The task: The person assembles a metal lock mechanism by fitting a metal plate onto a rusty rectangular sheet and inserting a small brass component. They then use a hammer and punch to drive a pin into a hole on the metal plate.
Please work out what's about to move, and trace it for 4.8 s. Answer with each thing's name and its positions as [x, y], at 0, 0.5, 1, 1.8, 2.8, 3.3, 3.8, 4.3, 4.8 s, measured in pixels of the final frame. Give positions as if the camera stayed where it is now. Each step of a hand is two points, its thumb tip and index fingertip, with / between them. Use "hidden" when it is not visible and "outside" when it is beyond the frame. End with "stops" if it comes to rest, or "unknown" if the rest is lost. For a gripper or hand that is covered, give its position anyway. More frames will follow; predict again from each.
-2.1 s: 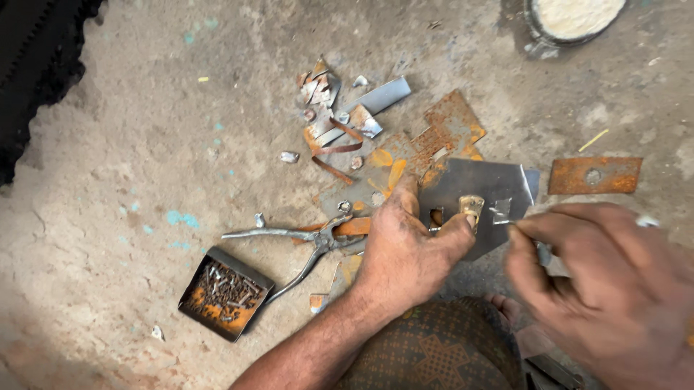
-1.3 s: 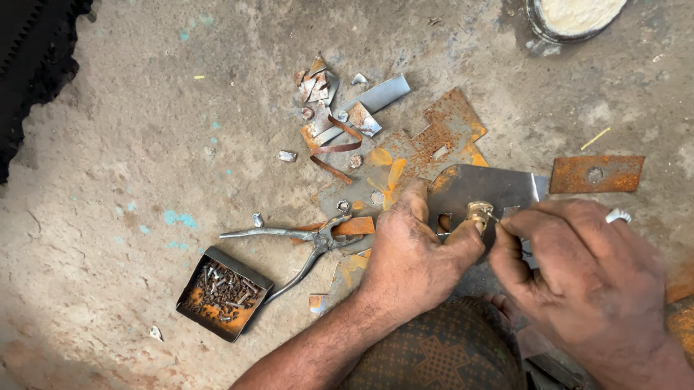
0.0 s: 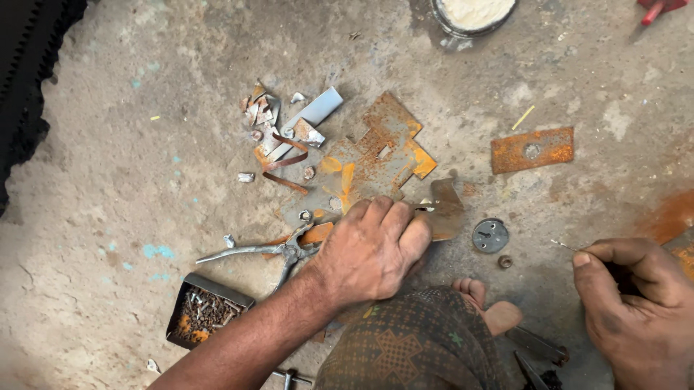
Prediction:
hexagonal metal plate with three holes: [436, 214] [432, 155] [415, 142] stops
small brass lock component: hidden [418, 218] hidden hidden [353, 228] outside outside outside outside
small rusty rectangular plate with one hole: [532, 151] [532, 151] [551, 152] [565, 246] [605, 377] outside outside outside outside
thin metal pin: [564, 246] [591, 243] [630, 256] outside hidden hidden hidden hidden hidden
left hand: [419, 256]/[416, 226] [418, 131]/[405, 128] [510, 141]/[507, 128] [542, 220]/[548, 186] [351, 224]/[342, 199] outside outside outside outside
right hand: [585, 260]/[593, 259] [614, 257]/[618, 258] [611, 282]/[615, 287] [561, 279]/[620, 238] outside/[628, 382] outside outside outside outside

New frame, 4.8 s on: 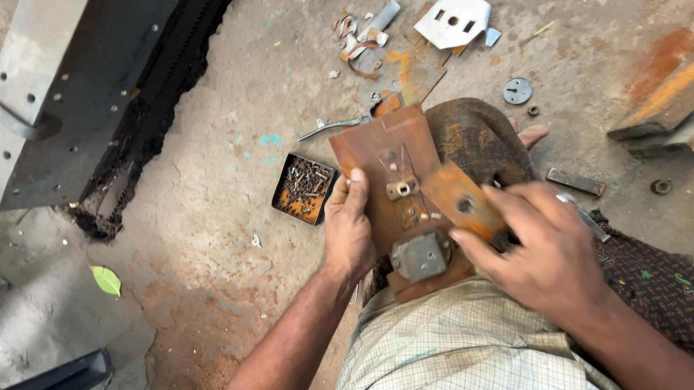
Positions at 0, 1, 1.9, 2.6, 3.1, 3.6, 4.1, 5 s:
small brass lock component: [402, 188] [401, 188] [403, 187] [401, 186] [399, 185] [392, 113] hidden hidden
small rusty rectangular plate with one hole: [464, 204] [400, 184] [401, 183] [400, 182] [398, 182] [390, 109] [450, 71] [438, 69]
large rusty rectangular sheet with lock body: [399, 197] [402, 196] [404, 195] [402, 195] [397, 192] [399, 121] [455, 84] [431, 79]
thin metal pin: hidden [436, 179] [433, 182] [432, 182] hidden hidden hidden outside
left hand: [357, 174]/[373, 171] [370, 180]/[378, 173] [380, 188]/[375, 174] [393, 188]/[378, 171] [388, 185]/[375, 162] [385, 104]/[378, 72] [448, 70]/[457, 48] [433, 81]/[446, 59]
right hand: [462, 242]/[492, 192] [425, 223]/[429, 185] [424, 221]/[427, 189] [424, 219]/[425, 188] [442, 213]/[445, 182] outside outside outside

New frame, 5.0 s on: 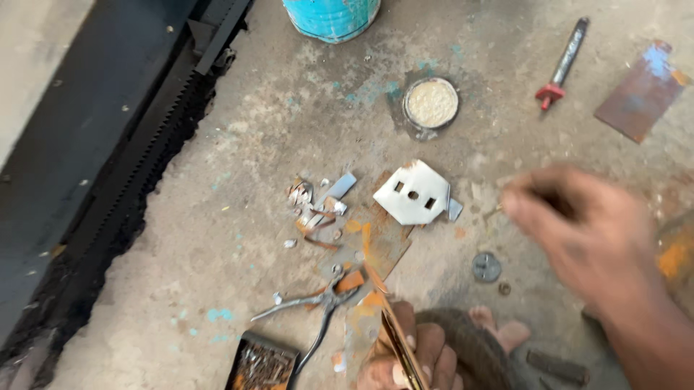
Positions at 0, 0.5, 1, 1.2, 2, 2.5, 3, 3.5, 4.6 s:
small rusty rectangular plate with one hole: [399, 347] hidden hidden hidden hidden hidden outside outside [517, 221]
large rusty rectangular sheet with lock body: [393, 325] outside outside outside outside outside outside outside [390, 383]
thin metal pin: [493, 212] outside outside outside hidden hidden hidden outside [557, 257]
left hand: [395, 373]/[407, 326] outside outside outside outside outside outside outside [327, 380]/[337, 350]
right hand: [514, 209]/[517, 199] outside outside outside outside outside outside outside [538, 230]/[528, 225]

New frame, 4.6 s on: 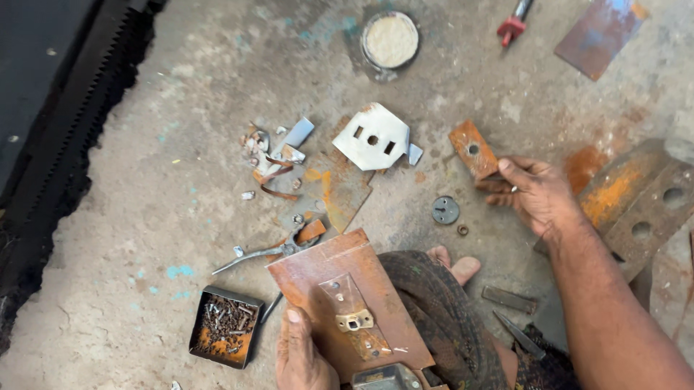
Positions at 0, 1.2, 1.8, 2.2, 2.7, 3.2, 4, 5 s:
small brass lock component: [355, 322] [413, 328] hidden hidden hidden [436, 252] stops
small rusty rectangular plate with one hole: [475, 151] [472, 174] stops
large rusty rectangular sheet with lock body: [352, 314] [432, 370] [504, 349] [608, 347] [667, 321] [555, 343] [407, 368] [406, 389]
round metal keyhole cover: [445, 210] [445, 210] hidden hidden hidden [411, 278] outside outside
thin metal pin: [514, 188] hidden hidden hidden hidden hidden outside hidden
left hand: [290, 314]/[301, 289] [356, 318]/[418, 297] [426, 261]/[470, 258] [478, 205]/[431, 179] [445, 220]/[442, 213] [392, 279]/[394, 265] outside outside
right hand: [496, 162]/[488, 159] outside/[452, 377] outside/[587, 355] outside/[655, 366] outside outside/[617, 371] outside outside

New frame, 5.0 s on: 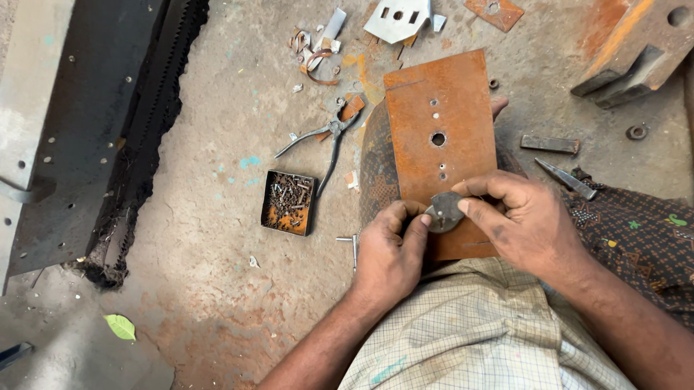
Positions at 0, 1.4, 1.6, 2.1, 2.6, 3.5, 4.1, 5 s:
large rusty rectangular sheet with lock body: [442, 157] [420, 142] [403, 144] [413, 135] [418, 134] [411, 140] [429, 138] hidden
round metal keyhole cover: [444, 212] [430, 202] [413, 196] [418, 189] [420, 189] [420, 191] [435, 194] hidden
thin metal pin: hidden [461, 186] [442, 177] [454, 176] [460, 181] [452, 180] [673, 194] hidden
left hand: [425, 220]/[426, 218] [423, 235]/[409, 209] [417, 225]/[397, 199] [420, 218]/[403, 189] [421, 220]/[404, 190] [426, 221]/[408, 205] [432, 213]/[423, 186] unknown
right hand: [466, 205]/[462, 193] [444, 229]/[455, 196] [431, 221]/[435, 187] [441, 214]/[444, 184] [442, 223]/[447, 188] [439, 217]/[442, 185] [461, 204]/[474, 160] unknown

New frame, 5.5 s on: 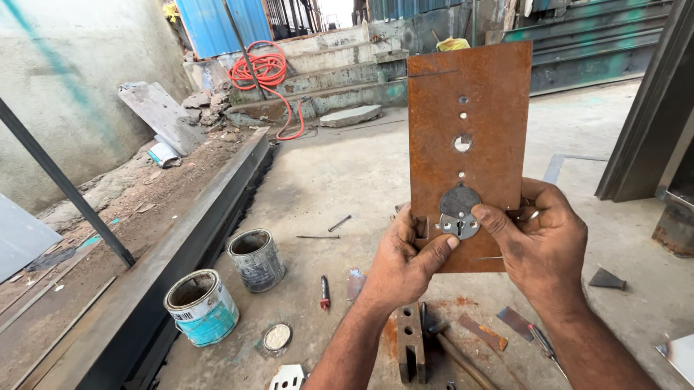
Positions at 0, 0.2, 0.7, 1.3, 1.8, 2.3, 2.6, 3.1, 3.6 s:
large rusty rectangular sheet with lock body: [464, 158] [464, 158] [468, 153] [467, 153] [464, 156] [459, 158] [455, 160] [447, 165] outside
round metal keyhole cover: [460, 216] [459, 215] [462, 214] [460, 216] [457, 218] [453, 219] [451, 221] [444, 226] outside
thin metal pin: [534, 214] [532, 214] [536, 213] [535, 214] [531, 216] [527, 218] [523, 219] [514, 222] hidden
left hand: [454, 239]/[444, 203] [454, 237]/[444, 202] [455, 237]/[443, 203] [456, 239]/[442, 204] [453, 241]/[436, 206] [449, 244]/[431, 206] [446, 243]/[434, 207] [437, 250]/[429, 216] outside
right hand: [485, 209]/[503, 192] [483, 206]/[501, 190] [487, 206]/[507, 189] [487, 207]/[506, 187] [483, 208]/[502, 192] [479, 210]/[498, 194] [475, 213]/[493, 194] [469, 217]/[485, 200] outside

